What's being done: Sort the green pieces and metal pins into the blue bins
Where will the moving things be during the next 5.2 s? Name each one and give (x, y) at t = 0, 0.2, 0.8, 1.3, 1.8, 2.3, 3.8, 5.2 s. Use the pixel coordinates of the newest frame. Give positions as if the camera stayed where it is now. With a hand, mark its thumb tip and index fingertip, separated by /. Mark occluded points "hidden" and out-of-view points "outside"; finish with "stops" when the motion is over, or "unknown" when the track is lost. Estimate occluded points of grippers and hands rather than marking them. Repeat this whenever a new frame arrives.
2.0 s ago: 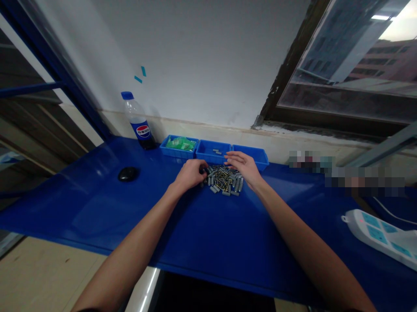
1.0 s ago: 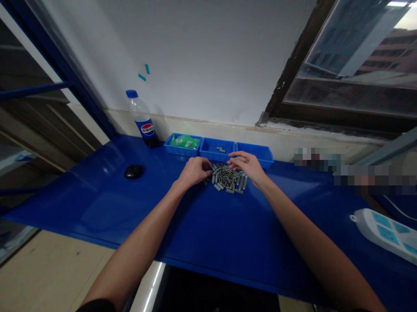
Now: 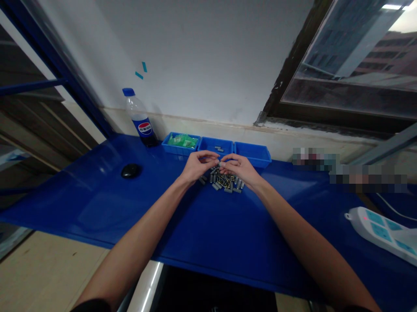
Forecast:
grey wall plug: (218, 161) (219, 162) (218, 148) hidden hidden hidden hidden hidden
left hand: (220, 162)/(219, 157) (219, 162)/(218, 157) (205, 174)/(209, 168) (204, 174)/(207, 167) (206, 172)/(209, 167) (208, 164)/(212, 159) (205, 170)/(209, 166) (206, 170)/(210, 169)
right hand: (220, 164)/(221, 162) (219, 165)/(221, 162) (228, 155)/(229, 146) (229, 154)/(229, 150) (229, 154)/(228, 151) (226, 159)/(225, 155) (224, 160)/(224, 154) (227, 158)/(226, 151)

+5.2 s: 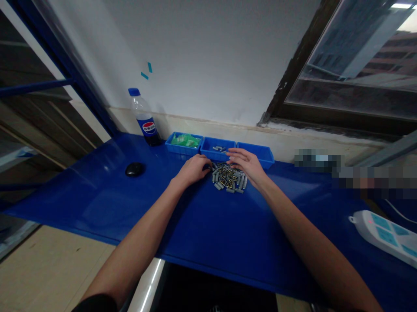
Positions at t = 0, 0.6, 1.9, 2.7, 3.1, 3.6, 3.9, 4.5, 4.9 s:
metal pin: hidden hidden hidden hidden hidden (222, 162) (233, 164) hidden hidden
left hand: (209, 170)/(212, 169) (218, 160)/(215, 157) (215, 161)/(215, 159) (215, 163)/(219, 162) (209, 167)/(214, 167) (218, 162)/(221, 156) (231, 162)/(233, 158) (213, 166)/(222, 167) (215, 165)/(223, 167)
right hand: (230, 158)/(229, 151) (227, 163)/(225, 159) (231, 159)/(229, 154) (228, 163)/(226, 161) (234, 157)/(233, 148) (233, 162)/(231, 158) (237, 164)/(236, 161) (250, 162)/(251, 154) (251, 164)/(249, 158)

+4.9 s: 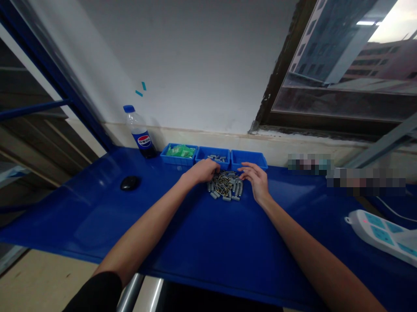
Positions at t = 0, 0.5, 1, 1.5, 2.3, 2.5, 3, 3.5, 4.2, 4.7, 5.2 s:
left hand: (211, 173)/(218, 175) (208, 175)/(216, 175) (214, 170)/(225, 168) (231, 172)/(227, 171) (229, 173)/(229, 172) (217, 174)/(224, 173) (214, 174)/(222, 173) (216, 170)/(224, 168) (229, 170)/(231, 167) (212, 174)/(221, 172) (214, 173)/(220, 175)
right hand: (245, 171)/(243, 165) (245, 171)/(242, 166) (243, 171)/(241, 167) (238, 174)/(238, 169) (238, 172)/(238, 170) (243, 169)/(245, 160) (244, 170)/(245, 162) (243, 170)/(243, 164) (236, 174)/(237, 171) (243, 171)/(246, 159) (243, 171)/(245, 162)

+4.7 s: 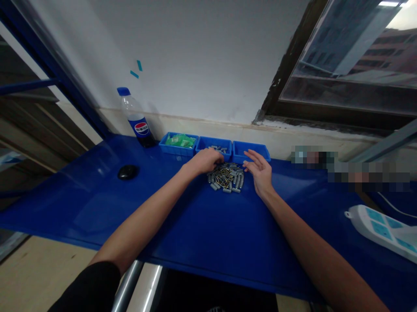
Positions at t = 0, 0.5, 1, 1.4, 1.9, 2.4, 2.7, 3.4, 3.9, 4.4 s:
metal pin: hidden hidden hidden hidden (223, 162) (232, 165) hidden hidden hidden hidden
left hand: (213, 165)/(222, 164) (214, 164)/(220, 166) (216, 163)/(222, 164) (220, 168)/(233, 165) (220, 163)/(225, 163) (229, 164)/(231, 162) (218, 165)/(225, 164) (215, 162)/(224, 162) (228, 166)/(234, 160) (228, 166)/(232, 162)
right hand: (244, 163)/(249, 151) (244, 163)/(247, 154) (243, 163)/(244, 157) (244, 163)/(244, 157) (244, 163)/(244, 158) (236, 168)/(235, 164) (241, 163)/(243, 153) (244, 163)/(245, 154) (235, 169)/(233, 166) (236, 166)/(237, 164)

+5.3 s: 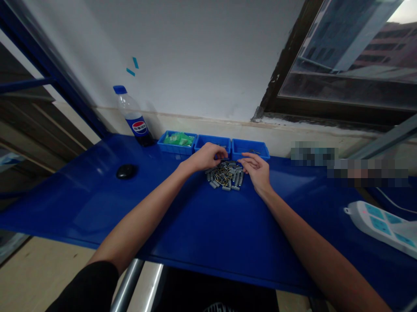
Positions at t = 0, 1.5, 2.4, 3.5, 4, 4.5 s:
left hand: (218, 160)/(227, 160) (213, 163)/(219, 164) (228, 159)/(229, 157) (208, 165)/(211, 167) (227, 160)/(228, 158) (227, 163)/(225, 163)
right hand: (240, 161)/(242, 155) (243, 160)/(245, 151) (235, 164)/(236, 158) (242, 160)/(245, 150) (235, 165)/(235, 159) (234, 165)/(233, 163)

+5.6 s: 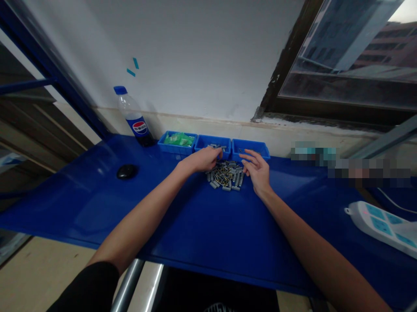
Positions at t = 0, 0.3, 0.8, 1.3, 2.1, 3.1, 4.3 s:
left hand: (214, 162)/(221, 160) (223, 162)/(230, 154) (224, 165)/(229, 161) (216, 162)/(222, 162) (227, 162)/(234, 157) (217, 164)/(222, 165) (223, 167)/(230, 168)
right hand: (243, 161)/(244, 151) (237, 163)/(236, 158) (234, 166)/(233, 164) (245, 163)/(245, 151) (237, 166)/(234, 160) (245, 161)/(244, 152) (247, 162)/(246, 150)

